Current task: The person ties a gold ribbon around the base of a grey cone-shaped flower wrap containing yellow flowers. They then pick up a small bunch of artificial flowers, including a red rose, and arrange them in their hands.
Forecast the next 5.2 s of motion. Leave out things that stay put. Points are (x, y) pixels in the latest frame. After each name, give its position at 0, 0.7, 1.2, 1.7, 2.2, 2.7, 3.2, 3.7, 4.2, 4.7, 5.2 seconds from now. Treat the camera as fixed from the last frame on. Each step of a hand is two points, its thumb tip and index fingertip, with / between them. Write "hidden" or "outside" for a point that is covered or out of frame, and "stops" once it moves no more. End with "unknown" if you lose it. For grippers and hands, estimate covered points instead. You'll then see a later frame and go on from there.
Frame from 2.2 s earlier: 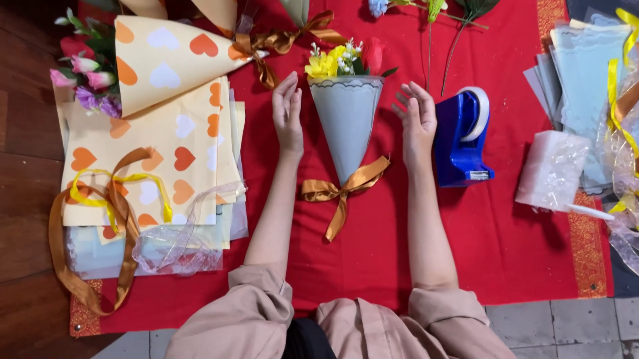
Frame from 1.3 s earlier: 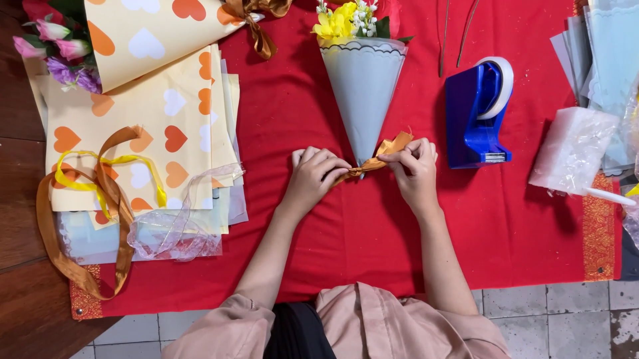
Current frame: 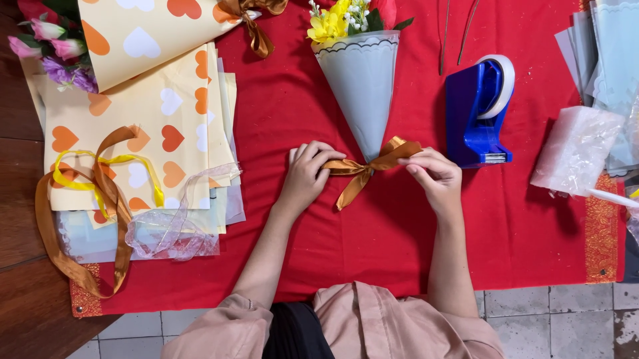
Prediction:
gold satin ribbon bow: (367, 169) (368, 171) (369, 170) (369, 167) (387, 153) (374, 153) (374, 158) (378, 161) (377, 162) (383, 164) (384, 161)
left hand: (327, 170)/(342, 158) (322, 168)/(340, 149) (323, 167)/(341, 149) (347, 193)/(343, 139) (387, 164)/(387, 142) (369, 154)/(366, 145) (368, 153)/(364, 145) (364, 161)/(386, 152) (384, 167)/(375, 162) (378, 165)/(372, 172) (380, 162)/(378, 162)
right hand: (404, 165)/(404, 163) (392, 197)/(386, 208) (385, 169)/(387, 146) (405, 155)/(402, 155) (424, 147)/(412, 136) (398, 159)/(393, 148) (398, 161)/(405, 155) (407, 154)/(416, 158) (403, 149)/(419, 161) (412, 146)/(420, 169) (411, 144)/(416, 153)

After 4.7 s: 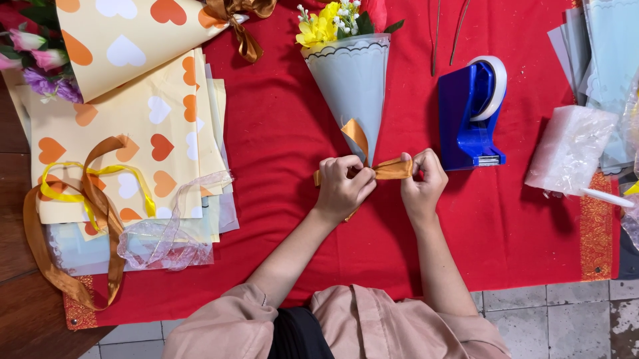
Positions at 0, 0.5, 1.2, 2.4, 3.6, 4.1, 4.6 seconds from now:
grey cone bouquet with yellow flowers: (350, 78) (354, 78) (357, 78) (357, 82) (359, 84) (354, 85) (362, 87)
left hand: (371, 171)/(365, 179) (373, 168)/(370, 168) (378, 174)/(372, 162) (338, 176)/(339, 173) (337, 172)/(339, 170) (336, 166)/(336, 160) (338, 149)/(336, 146)
right hand: (404, 152)/(413, 174) (404, 149)/(409, 158) (428, 151)/(424, 139) (412, 195)/(426, 181) (393, 174)/(391, 166) (376, 183)/(376, 178) (383, 184)/(388, 186)

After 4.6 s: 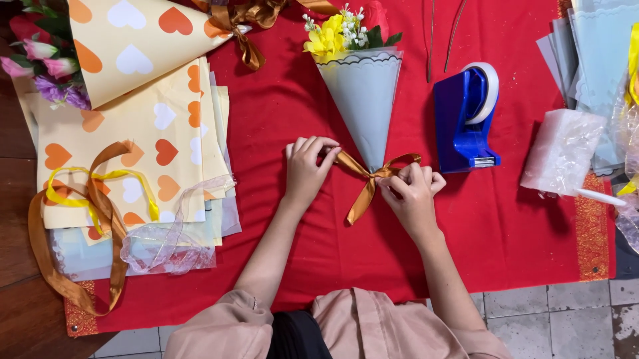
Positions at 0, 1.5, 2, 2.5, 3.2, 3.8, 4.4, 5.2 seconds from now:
gold satin ribbon bow: (372, 176) (359, 161) (363, 160) (360, 162) stops
grey cone bouquet with yellow flowers: (361, 90) (351, 71) (350, 68) (347, 71) stops
left hand: (339, 150)/(337, 146) (340, 180)/(354, 164) (337, 162)/(336, 159) (353, 169)/(357, 167) (354, 173)/(347, 163) (349, 161)/(348, 163) stops
right hand: (383, 183)/(389, 185) (366, 170)/(370, 174) (368, 169)/(375, 165) (364, 170)/(373, 163) (361, 172)/(367, 167) (390, 158)/(394, 139) (360, 175)/(370, 154) (369, 171)/(382, 159)

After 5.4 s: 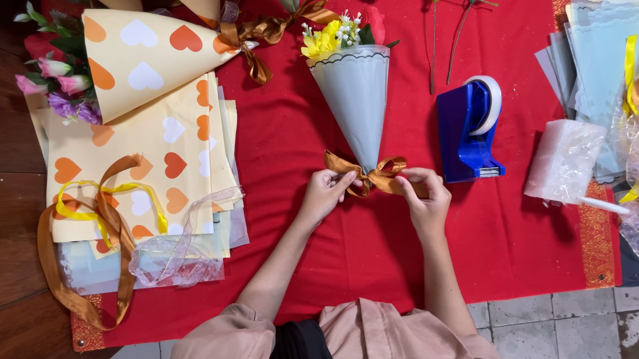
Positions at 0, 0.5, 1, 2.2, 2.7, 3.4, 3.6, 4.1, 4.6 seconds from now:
left hand: (356, 172)/(358, 175) (359, 172)/(360, 176) (360, 174)/(359, 181) (362, 177)/(356, 189) (362, 176)/(356, 189) (362, 176)/(356, 190) (362, 176)/(355, 189) (362, 178)/(357, 188) (365, 179)/(361, 188)
right hand: (397, 178)/(404, 172) (374, 187)/(377, 173) (370, 186)/(371, 175) (486, 152)/(489, 157) (502, 154)/(501, 155) (492, 182)/(490, 185) (488, 185)/(485, 191) (407, 196)/(403, 190) (373, 180)/(372, 180)

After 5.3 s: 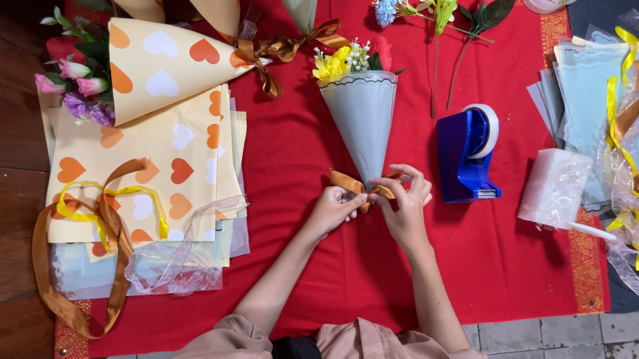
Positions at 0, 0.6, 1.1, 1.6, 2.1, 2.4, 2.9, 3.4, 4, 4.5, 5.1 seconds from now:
gold satin ribbon bow: (367, 191) (368, 189) (370, 189) (370, 189) (368, 190) (369, 191) (370, 191) (368, 191) (369, 194) (364, 195) (356, 201)
left hand: (366, 195)/(362, 205) (366, 193)/(361, 205) (367, 192)/(361, 205) (367, 193)/(362, 204) (364, 188)/(359, 201) (366, 192)/(360, 204) (366, 194)/(360, 205) (365, 190)/(359, 206) (367, 188)/(358, 204) (352, 201)/(350, 203) (329, 192)/(335, 177)
right hand: (369, 193)/(373, 182) (375, 195)/(369, 188) (380, 204)/(378, 198) (378, 201)/(378, 197) (375, 204)/(376, 207) (379, 222)/(375, 212) (375, 203)/(381, 205) (370, 202)/(375, 205) (367, 207)/(371, 211) (411, 205)/(406, 208) (419, 188)/(423, 176)

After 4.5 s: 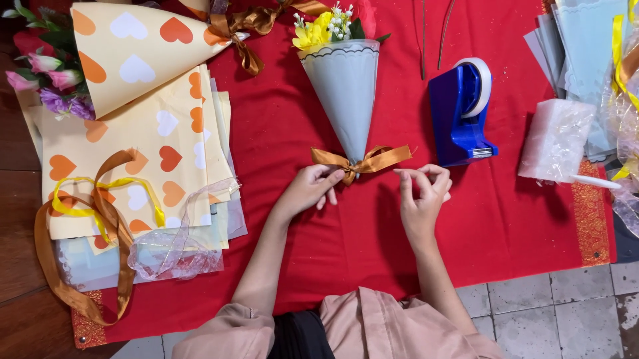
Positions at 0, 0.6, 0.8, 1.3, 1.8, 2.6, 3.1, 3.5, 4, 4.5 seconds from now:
left hand: (343, 173)/(343, 176) (319, 166)/(324, 149) (323, 171)/(320, 158) (310, 165)/(313, 146) (312, 163)/(312, 159) (319, 170)/(322, 147) (316, 164)/(319, 149) (314, 163)/(319, 148) (318, 166)/(319, 145) (353, 181)/(359, 168)
right hand: (404, 172)/(400, 176) (411, 154)/(414, 140) (382, 159)/(384, 144) (396, 152)/(392, 145) (407, 154)/(411, 138) (395, 163)/(404, 143) (413, 154)/(408, 136) (391, 154)/(390, 147) (395, 145)/(397, 142) (371, 202)/(368, 192)

